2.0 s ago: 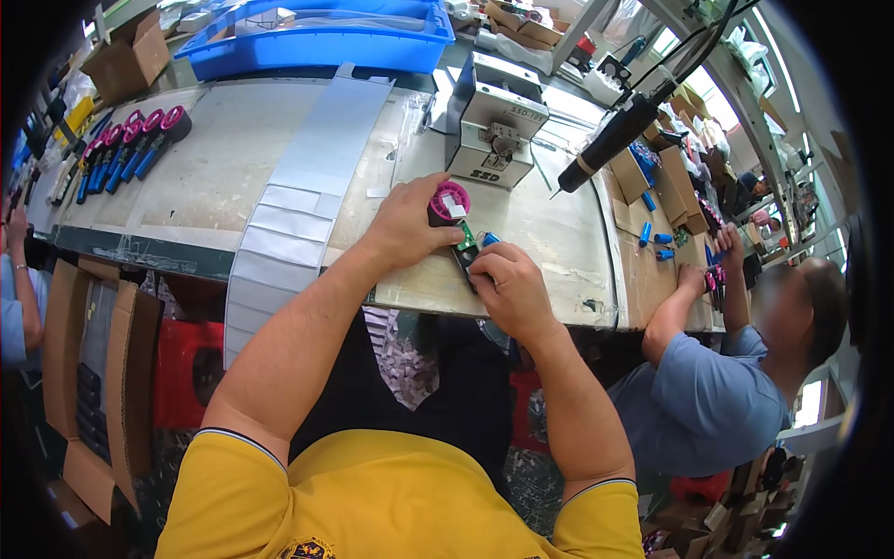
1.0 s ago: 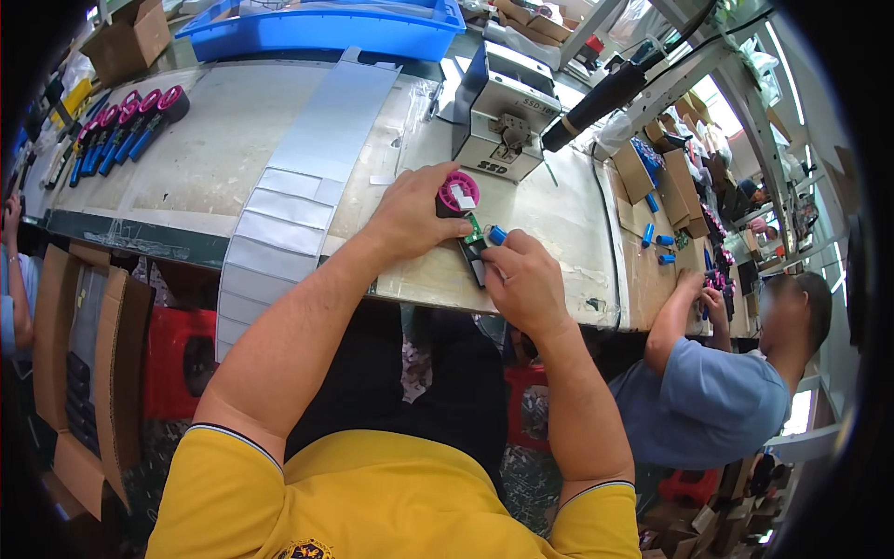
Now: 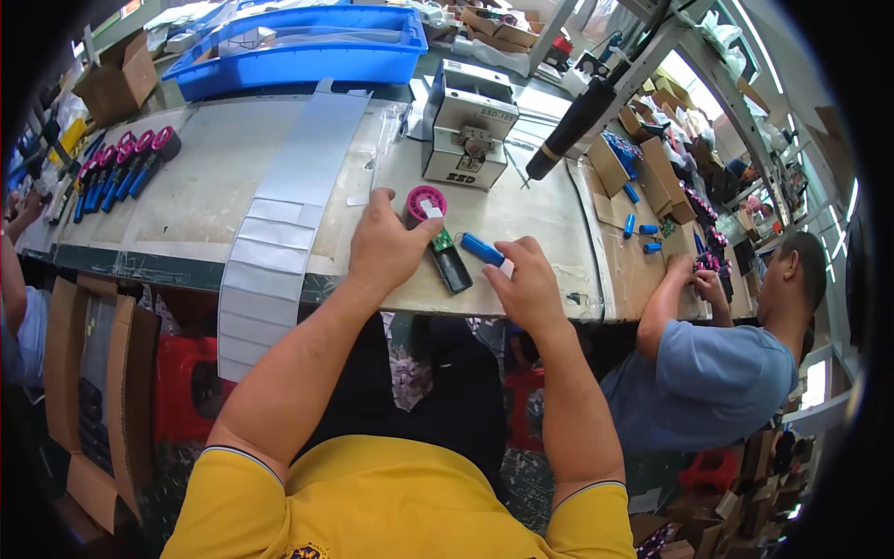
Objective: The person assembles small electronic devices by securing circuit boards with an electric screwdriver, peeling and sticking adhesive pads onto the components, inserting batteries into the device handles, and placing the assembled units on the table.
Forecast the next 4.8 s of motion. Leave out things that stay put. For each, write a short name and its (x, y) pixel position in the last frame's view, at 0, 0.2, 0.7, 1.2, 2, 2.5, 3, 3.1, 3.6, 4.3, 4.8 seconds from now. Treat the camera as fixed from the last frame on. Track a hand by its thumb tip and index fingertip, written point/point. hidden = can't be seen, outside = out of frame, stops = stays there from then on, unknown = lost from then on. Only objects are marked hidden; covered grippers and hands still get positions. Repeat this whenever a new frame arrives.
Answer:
black handheld device with pink round head: (439, 235) (439, 230) (433, 220) (438, 225) (441, 231) (434, 226) (437, 225) (435, 226) (431, 224) (411, 218) (259, 154)
blue cylindrical battery: (483, 250) (479, 250) (482, 280) (463, 291) (458, 280) (445, 278) (441, 274) (440, 274) (438, 271) hidden hidden
left hand: (433, 227)/(396, 196) (433, 230)/(400, 210) (441, 219)/(434, 205) (446, 229)/(455, 218) (452, 267)/(457, 241) (445, 254)/(452, 241) (443, 254)/(452, 246) (442, 256)/(451, 247) (440, 262)/(449, 243) (414, 252)/(407, 230) (266, 178)/(248, 161)
right hand: (497, 268)/(495, 257) (487, 265)/(487, 258) (476, 298)/(481, 287) (455, 308)/(461, 289) (438, 292)/(451, 281) (432, 299)/(456, 288) (427, 303)/(457, 295) (427, 306)/(458, 295) (423, 298)/(455, 286) (453, 275)/(464, 278) (454, 282)/(466, 285)

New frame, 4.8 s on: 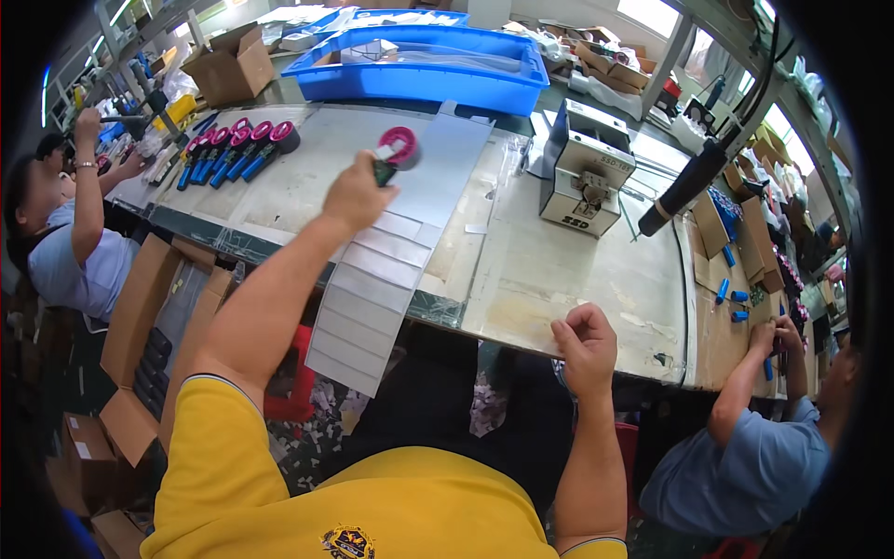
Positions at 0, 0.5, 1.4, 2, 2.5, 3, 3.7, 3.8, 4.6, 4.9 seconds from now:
black handheld device with pink round head: (386, 165) (272, 171) (284, 168) stops
long white adhesive pad sheet: (402, 231) (402, 231) (409, 235) hidden hidden (422, 208) (426, 210) (424, 208) (426, 211) (418, 221)
left hand: (390, 189)/(373, 170) (285, 180)/(271, 167) (406, 266)/(401, 222) unknown

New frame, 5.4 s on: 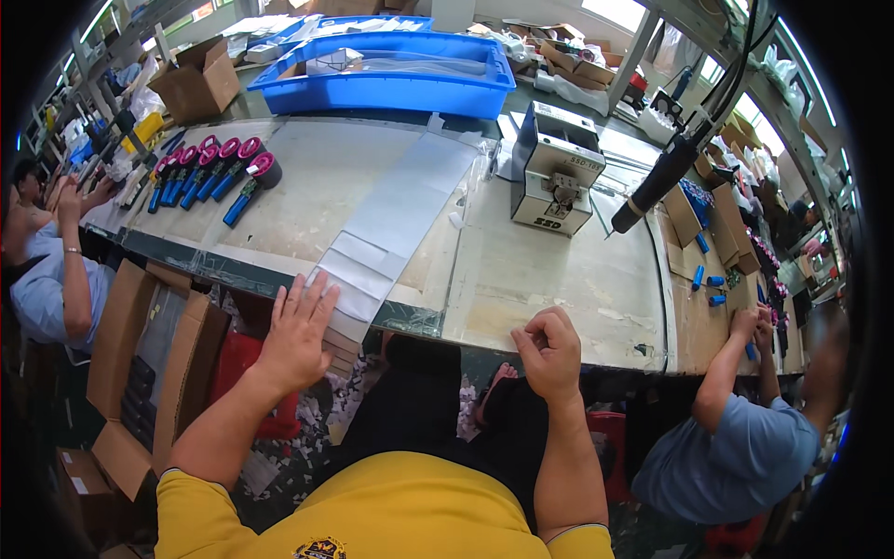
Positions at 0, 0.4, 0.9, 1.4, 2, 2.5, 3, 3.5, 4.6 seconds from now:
long white adhesive pad sheet: (383, 242) (374, 248) (345, 308) (285, 284) (418, 216) (465, 256) (447, 284) (429, 264) (422, 278)
left hand: (336, 352)/(331, 297) (305, 352)/(290, 325) (243, 392)/(254, 389) (156, 294)/(148, 310) (375, 120)/(397, 94) (375, 170)/(398, 137) (411, 168)/(415, 161) (413, 167)/(397, 158) (483, 205)/(473, 175)
right hand: (519, 334)/(528, 338) (516, 336)/(524, 341) (477, 337)/(482, 332) (389, 230)/(370, 201) (518, 267)/(512, 238) (514, 280)/(514, 258) (476, 282)/(477, 267) (462, 257)/(463, 252) (459, 256)/(462, 246)

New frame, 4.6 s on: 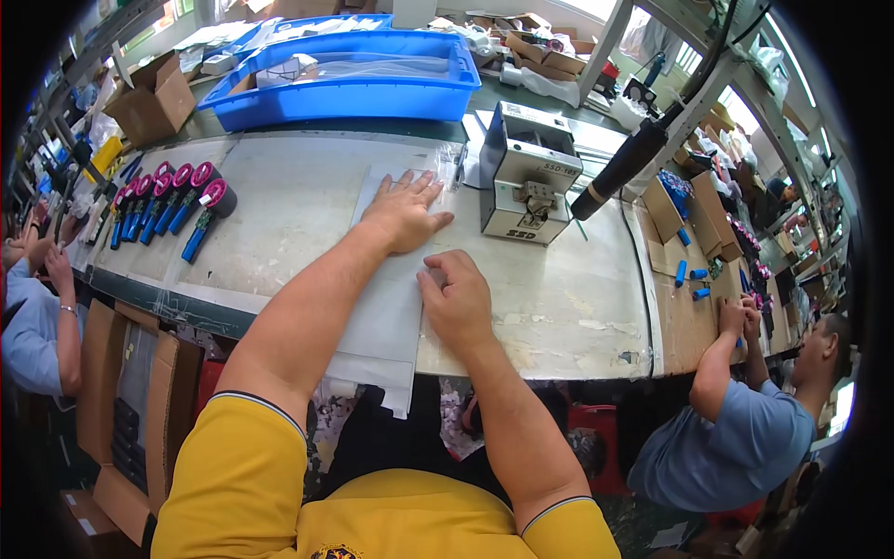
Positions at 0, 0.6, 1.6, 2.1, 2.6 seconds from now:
long white adhesive pad sheet: (388, 300) (379, 281) (384, 258) (381, 251) (381, 251)
left hand: (448, 216)/(436, 183) (433, 199)/(421, 168) (405, 198)/(391, 169) (348, 158)/(341, 145) (309, 158)/(314, 155)
right hand: (425, 277)/(428, 265) (421, 273)/(421, 267) (477, 308)/(476, 297) (557, 300)/(556, 295) (549, 298)/(546, 296)

